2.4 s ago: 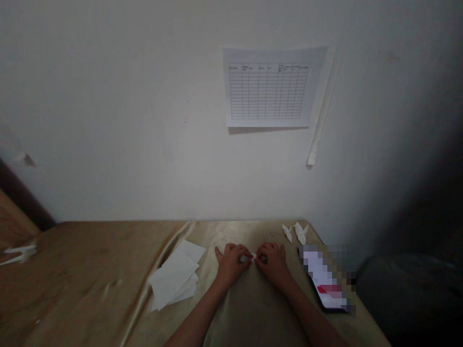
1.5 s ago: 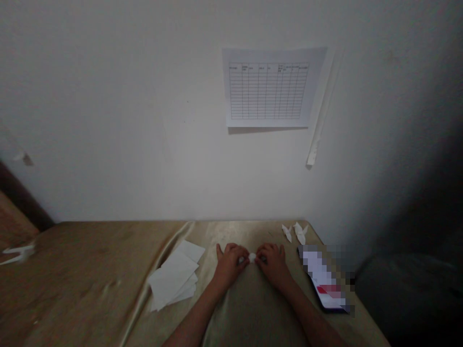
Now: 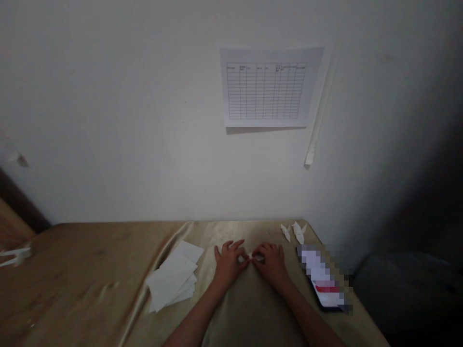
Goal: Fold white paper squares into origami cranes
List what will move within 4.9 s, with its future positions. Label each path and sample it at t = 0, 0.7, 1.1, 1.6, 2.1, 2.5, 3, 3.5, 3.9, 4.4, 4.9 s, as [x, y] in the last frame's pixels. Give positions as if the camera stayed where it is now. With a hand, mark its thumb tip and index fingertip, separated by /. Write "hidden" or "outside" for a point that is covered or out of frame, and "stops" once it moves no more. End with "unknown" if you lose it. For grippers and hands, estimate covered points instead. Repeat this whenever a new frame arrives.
left hand: [248, 263]/[247, 260] [243, 263]/[248, 260] [243, 264]/[247, 260] [249, 261]/[248, 259] [244, 263]/[247, 259] [243, 263]/[247, 258] [242, 261]/[249, 250] [245, 263]/[250, 254] [248, 267]/[251, 253] [242, 265]/[248, 258] [243, 263]/[247, 257]
right hand: [255, 258]/[253, 257] [262, 261]/[251, 256] [265, 262]/[252, 256] [254, 257]/[252, 256] [263, 261]/[252, 256] [265, 261]/[254, 256] [259, 257]/[256, 254] [258, 257]/[257, 259] [260, 257]/[257, 255] [260, 259]/[250, 256] [253, 260]/[248, 259]

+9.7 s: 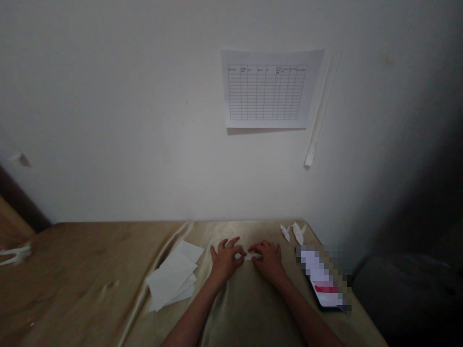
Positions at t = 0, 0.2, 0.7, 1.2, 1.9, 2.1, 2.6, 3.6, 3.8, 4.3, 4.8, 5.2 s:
partly folded white paper crane: [248, 256] [248, 256] [248, 257] [248, 256] [248, 254] [248, 254] [250, 247] [252, 249] [252, 249] [252, 249] stops
left hand: [241, 260]/[245, 257] [239, 261]/[245, 255] [238, 262]/[244, 256] [241, 263]/[245, 255] [242, 256]/[245, 253] [243, 255]/[246, 253] stops

